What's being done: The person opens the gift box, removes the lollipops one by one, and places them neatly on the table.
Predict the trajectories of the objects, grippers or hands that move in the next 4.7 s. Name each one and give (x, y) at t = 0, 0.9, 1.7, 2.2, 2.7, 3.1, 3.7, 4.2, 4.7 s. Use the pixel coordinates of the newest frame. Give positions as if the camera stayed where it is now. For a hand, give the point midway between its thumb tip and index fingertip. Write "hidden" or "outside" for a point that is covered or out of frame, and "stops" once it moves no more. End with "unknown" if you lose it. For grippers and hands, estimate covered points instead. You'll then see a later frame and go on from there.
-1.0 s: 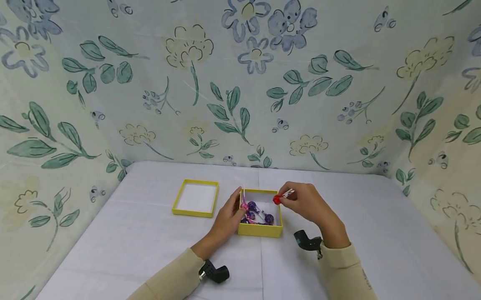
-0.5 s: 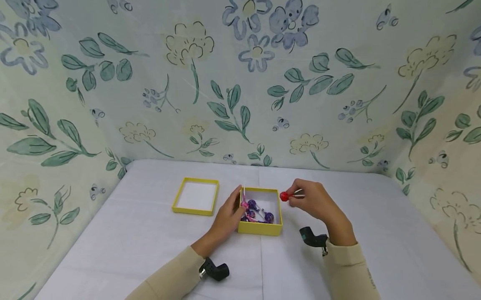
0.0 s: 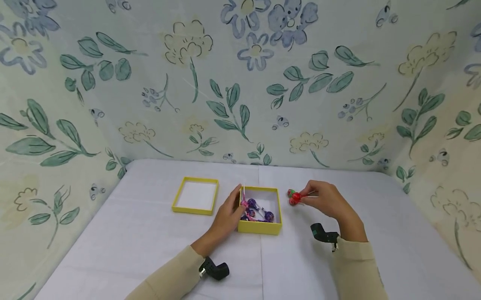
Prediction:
red lollipop: (297, 197) (295, 208) stops
right hand: (305, 199) (305, 208) (304, 211) (305, 211) (307, 212) (307, 211) (308, 208) (307, 204) (299, 200)

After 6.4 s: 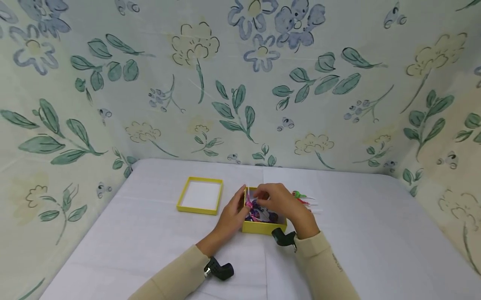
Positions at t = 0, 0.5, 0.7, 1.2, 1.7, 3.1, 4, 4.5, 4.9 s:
pink lollipop: (249, 204) (249, 204) (249, 204) (248, 202) (249, 203) (251, 203) (251, 201) (254, 197) (255, 196)

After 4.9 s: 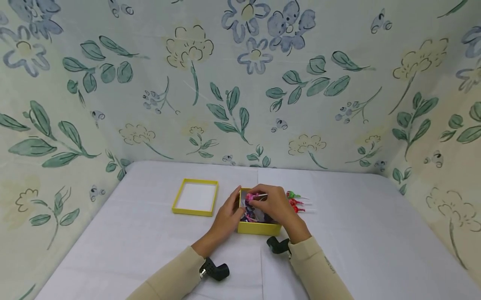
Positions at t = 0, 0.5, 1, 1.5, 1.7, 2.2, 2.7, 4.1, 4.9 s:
pink lollipop: (250, 197) (255, 191) (258, 189) (266, 189) (273, 189) (285, 194) (293, 201) (296, 210) (297, 216)
right hand: (252, 198) (256, 192) (260, 191) (269, 190) (275, 190) (287, 195) (296, 202) (299, 214) (298, 219)

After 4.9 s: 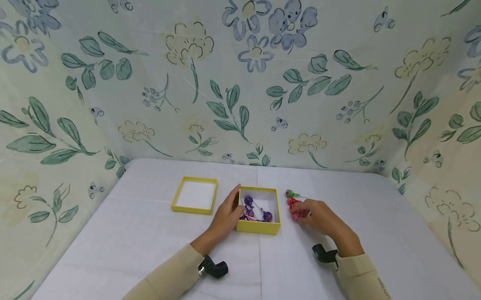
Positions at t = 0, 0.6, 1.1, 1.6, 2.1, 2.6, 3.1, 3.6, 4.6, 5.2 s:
right hand: (297, 218) (298, 219) (299, 215) (293, 212) (285, 209) (268, 208) (260, 217) (256, 221) stops

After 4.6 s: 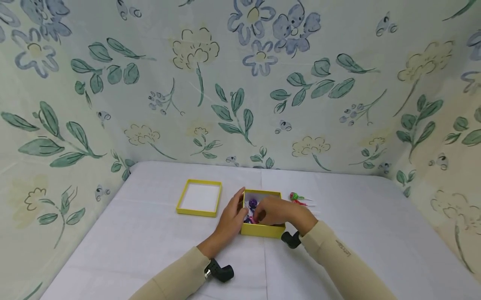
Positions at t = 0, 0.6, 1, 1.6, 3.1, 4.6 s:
pink lollipop: (255, 221) (254, 221) (256, 220) (256, 218) (277, 206) (302, 220)
right hand: (260, 225) (260, 226) (261, 226) (259, 221) (278, 210) (305, 222)

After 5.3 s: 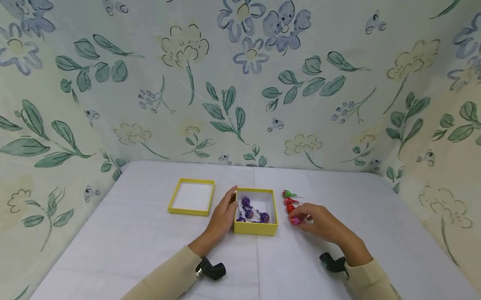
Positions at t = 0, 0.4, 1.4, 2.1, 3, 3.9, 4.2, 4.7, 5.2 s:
right hand: (298, 224) (298, 225) (297, 229) (297, 229) (293, 223) (263, 200) (256, 196) (252, 201) (252, 210)

